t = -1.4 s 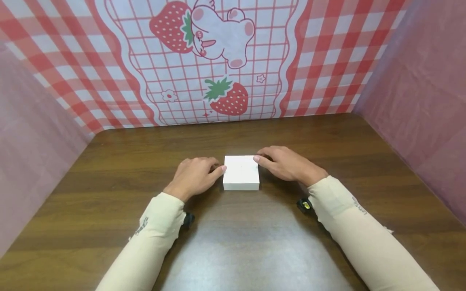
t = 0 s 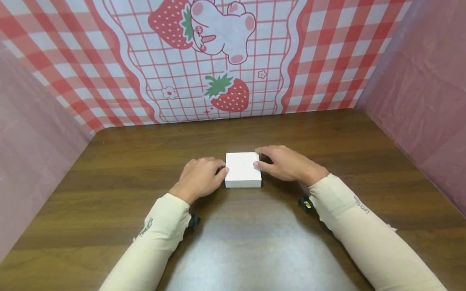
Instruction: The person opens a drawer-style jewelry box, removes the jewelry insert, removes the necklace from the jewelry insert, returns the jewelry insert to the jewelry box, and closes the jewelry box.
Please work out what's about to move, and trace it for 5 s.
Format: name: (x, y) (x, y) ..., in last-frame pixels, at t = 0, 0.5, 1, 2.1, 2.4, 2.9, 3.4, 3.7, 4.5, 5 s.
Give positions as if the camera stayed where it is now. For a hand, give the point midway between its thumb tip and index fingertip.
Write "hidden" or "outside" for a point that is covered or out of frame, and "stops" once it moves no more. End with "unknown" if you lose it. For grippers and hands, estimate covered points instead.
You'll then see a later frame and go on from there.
left hand: (231, 169) (230, 169) (228, 169) (228, 169) (226, 171) (221, 173) (217, 171) (219, 169) (224, 170) (224, 169)
right hand: (258, 158) (253, 165) stops

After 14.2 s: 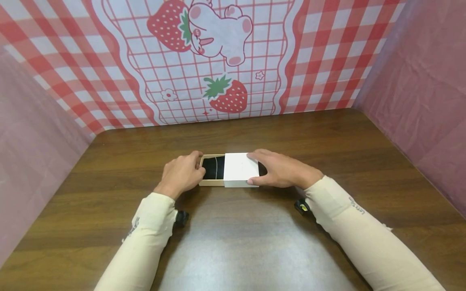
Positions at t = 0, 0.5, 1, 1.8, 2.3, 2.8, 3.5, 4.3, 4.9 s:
left hand: (206, 161) (206, 161) (206, 161) (206, 161) (204, 160) (204, 160) (209, 160) (214, 167) (213, 169)

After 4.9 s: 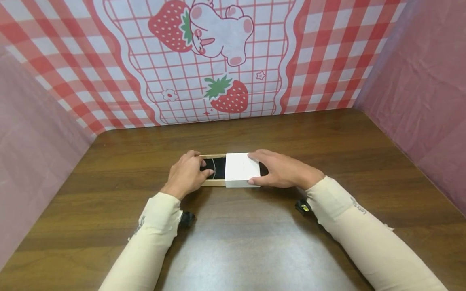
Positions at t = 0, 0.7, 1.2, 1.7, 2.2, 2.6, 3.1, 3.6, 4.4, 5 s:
black jewelry insert with necklace: (214, 168) (213, 168) (213, 169) (213, 168) (212, 167) (211, 166) (210, 165) (209, 162) (210, 157) (208, 154)
left hand: (214, 169) (211, 162) (209, 168) (207, 166) (207, 161) (207, 159) (205, 156) (203, 153) (203, 150) (200, 148)

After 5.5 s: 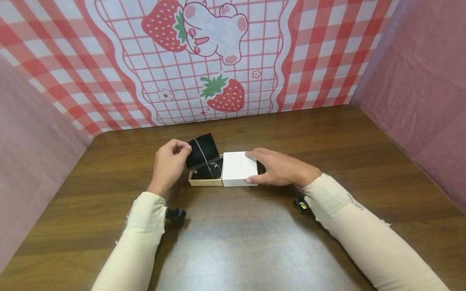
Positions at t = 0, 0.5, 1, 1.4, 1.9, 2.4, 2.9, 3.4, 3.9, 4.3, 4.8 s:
black jewelry insert with necklace: (202, 151) (205, 152) (209, 154) (214, 158) (221, 159) (227, 164) (231, 165) (235, 166) stops
left hand: (194, 147) (198, 147) (203, 149) (208, 151) (215, 153) (221, 156) (223, 157) (227, 158) stops
right hand: (250, 166) (250, 164) (250, 156) (249, 155) (246, 154) (246, 154) (247, 154) (247, 152) (246, 152) (246, 155) (246, 156)

